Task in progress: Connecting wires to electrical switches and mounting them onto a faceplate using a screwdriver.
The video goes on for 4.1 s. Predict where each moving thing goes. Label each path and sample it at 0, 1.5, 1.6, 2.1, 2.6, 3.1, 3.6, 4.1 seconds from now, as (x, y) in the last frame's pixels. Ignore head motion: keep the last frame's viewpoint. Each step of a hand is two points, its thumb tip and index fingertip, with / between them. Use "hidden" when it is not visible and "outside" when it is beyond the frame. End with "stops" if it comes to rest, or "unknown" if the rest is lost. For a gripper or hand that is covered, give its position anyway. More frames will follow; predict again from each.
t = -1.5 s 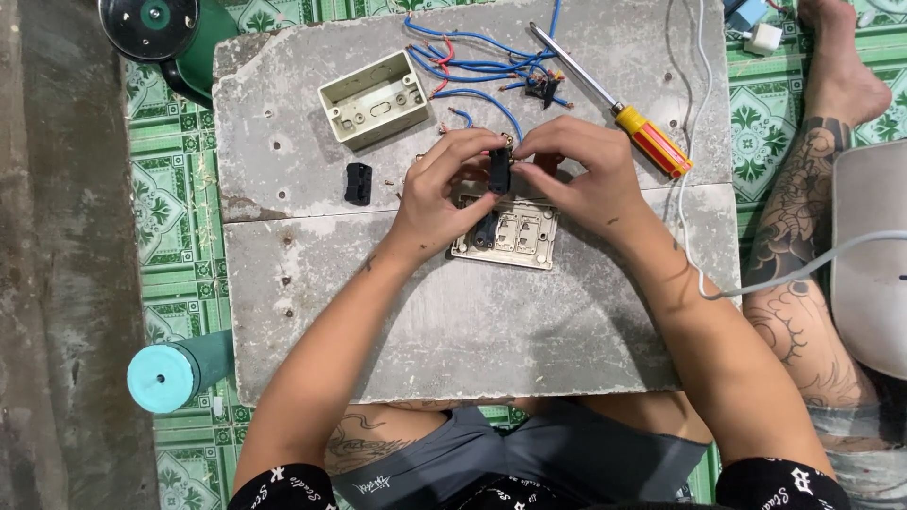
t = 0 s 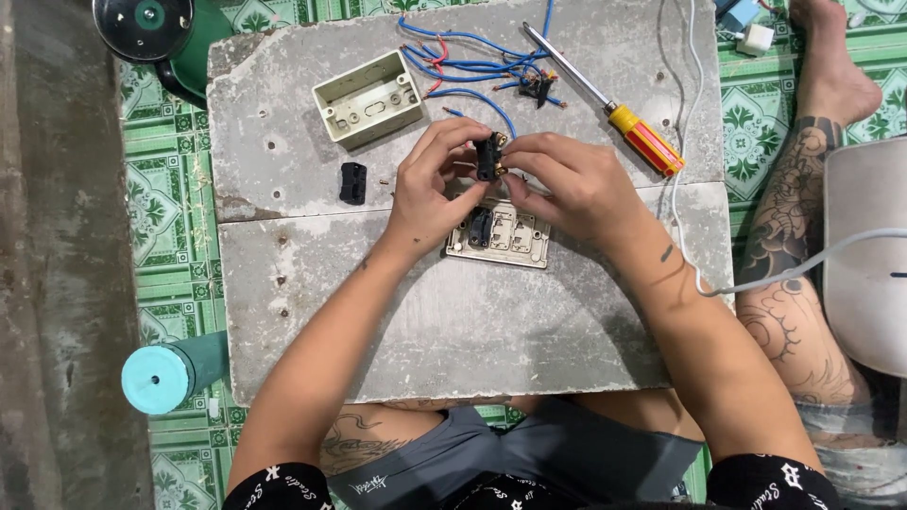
black switch module: (488, 157) (477, 144) (476, 144) (473, 141) (475, 145) (476, 147) (476, 148) (465, 139)
left hand: (489, 175)/(487, 131) (471, 157)/(476, 122) (470, 154)/(476, 120) (466, 153)/(472, 119) (472, 160)/(478, 131) (473, 162)/(480, 135) (474, 162)/(479, 136) (463, 154)/(468, 127)
right hand: (503, 170)/(504, 164) (533, 147)/(525, 132) (536, 142)/(527, 128) (533, 156)/(534, 142) (503, 139)/(499, 128) (517, 140)/(513, 121) (511, 147)/(514, 132) (517, 150)/(519, 135)

